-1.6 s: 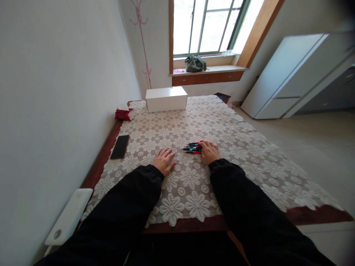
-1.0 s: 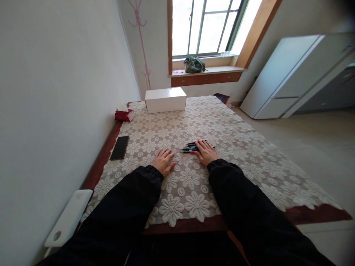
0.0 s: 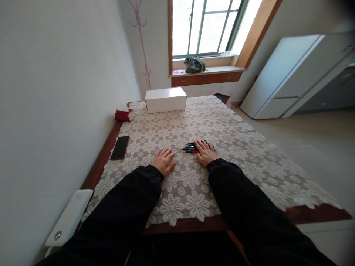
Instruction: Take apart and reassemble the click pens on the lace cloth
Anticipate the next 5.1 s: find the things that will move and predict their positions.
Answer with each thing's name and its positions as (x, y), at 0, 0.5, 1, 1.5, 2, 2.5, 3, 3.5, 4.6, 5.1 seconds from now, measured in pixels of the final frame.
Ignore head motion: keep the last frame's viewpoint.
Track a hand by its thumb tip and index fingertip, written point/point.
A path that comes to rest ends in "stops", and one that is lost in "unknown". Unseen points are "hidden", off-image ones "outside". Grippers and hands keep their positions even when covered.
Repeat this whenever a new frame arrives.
bunch of click pens: (193, 148) (192, 147) (192, 147) (195, 141) (187, 146) (174, 158) (175, 158) (171, 163) (146, 133) (149, 135)
left hand: (175, 163)/(175, 154) (175, 164)/(175, 154) (176, 164)/(175, 155) (176, 164)/(175, 154) (175, 162)/(176, 151) (179, 163)/(181, 157) (177, 160)/(180, 154) (183, 166)/(176, 165) (154, 131)/(151, 132) (157, 137)/(153, 138)
right hand: (199, 154)/(194, 142) (197, 152)/(192, 139) (197, 151)/(190, 144) (187, 142)/(187, 141) (180, 150)/(183, 149) (172, 168)/(167, 162) (172, 165)/(167, 155) (172, 173)/(166, 161) (174, 165)/(171, 155) (173, 166)/(170, 156)

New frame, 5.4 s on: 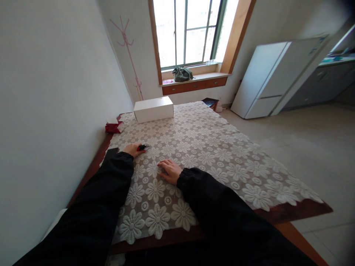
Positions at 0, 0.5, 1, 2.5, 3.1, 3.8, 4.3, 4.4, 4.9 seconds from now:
left hand: (146, 151)/(143, 150) (144, 152)/(142, 147) (146, 155)/(143, 144) (142, 156)/(144, 147) (127, 151)/(126, 150) (135, 150)/(127, 151) (134, 148)/(129, 149) (134, 148)/(128, 148) (139, 156)/(136, 156)

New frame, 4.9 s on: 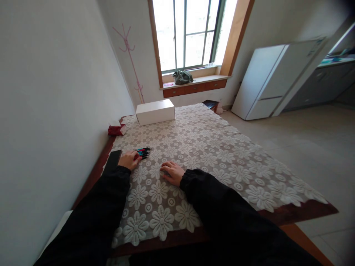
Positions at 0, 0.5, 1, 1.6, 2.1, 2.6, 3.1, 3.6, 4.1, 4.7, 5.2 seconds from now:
red pen barrel: hidden (140, 160) (167, 164) (165, 169) (164, 166) (164, 166) (166, 167) (169, 166) (176, 162) (182, 159) (182, 159)
black pen grip section: hidden (147, 158) (158, 164) hidden hidden (163, 172) (163, 171) (163, 169) (159, 168) (162, 171) (163, 170)
left hand: (141, 158)/(138, 159) (145, 161)/(145, 160) (165, 165)/(162, 165) (165, 173)/(165, 176) (165, 173)/(165, 175) (166, 173)/(166, 172) (166, 174)/(166, 172) (162, 169)/(163, 172) (159, 170)/(161, 168) (165, 173)/(166, 173) (162, 172)/(165, 170)
right hand: (163, 177)/(160, 172) (164, 176)/(160, 171) (169, 167)/(167, 164) (168, 174)/(170, 176) (169, 172)/(168, 174) (167, 173)/(168, 174) (169, 171)/(168, 172) (172, 170)/(170, 170) (179, 166)/(177, 167) (169, 175)/(168, 174) (173, 171)/(172, 172)

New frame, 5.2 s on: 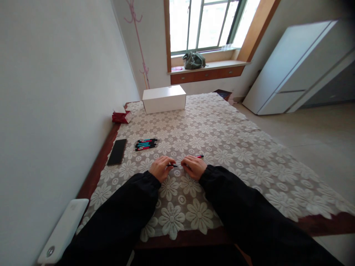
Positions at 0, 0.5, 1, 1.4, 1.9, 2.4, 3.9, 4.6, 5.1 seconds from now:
red pen barrel: (199, 157) (199, 157) (199, 157) (199, 157) (199, 157) (199, 157) (191, 161) stops
right hand: (184, 166)/(182, 168) (185, 166)/(178, 165) (187, 164)/(181, 166) (184, 166)/(178, 167) (183, 167)/(181, 167) (184, 167)/(184, 169) (191, 162)/(190, 161) stops

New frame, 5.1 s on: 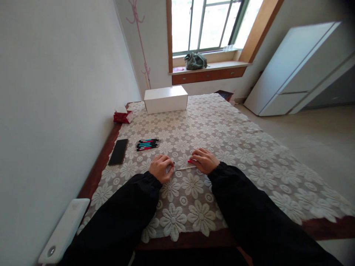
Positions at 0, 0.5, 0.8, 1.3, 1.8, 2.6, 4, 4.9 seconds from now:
right hand: (191, 161)/(190, 162) (196, 160)/(192, 162) (193, 160)/(190, 161) (190, 167)/(190, 167) (188, 168)/(188, 169) (185, 167)/(185, 166) (187, 164)/(188, 166) (184, 170)/(184, 165)

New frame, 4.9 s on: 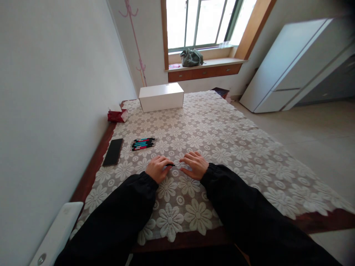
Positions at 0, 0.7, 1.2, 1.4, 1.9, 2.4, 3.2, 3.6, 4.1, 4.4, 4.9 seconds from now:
red pen barrel: hidden hidden (186, 159) (185, 160) (193, 157) (194, 155) (198, 157) stops
small white click mechanism piece: hidden hidden hidden hidden (186, 161) (186, 161) (184, 163) (178, 167) stops
left hand: (171, 167)/(173, 165) (172, 170)/(174, 168) (172, 171)/(174, 168) (172, 170)/(174, 168) (172, 171)/(174, 168) (172, 171)/(174, 168) (174, 171)/(174, 167) (176, 171)/(175, 169) (176, 171)/(177, 170) (176, 172)/(177, 170) (177, 175)/(177, 173)
right hand: (180, 168)/(180, 164) (180, 169)/(183, 167) (188, 159)/(187, 160) (188, 160)/(186, 161) (194, 155)/(193, 157) (195, 155)/(193, 155) (184, 163)/(185, 164) (178, 170)/(178, 170) (178, 170)/(176, 169) stops

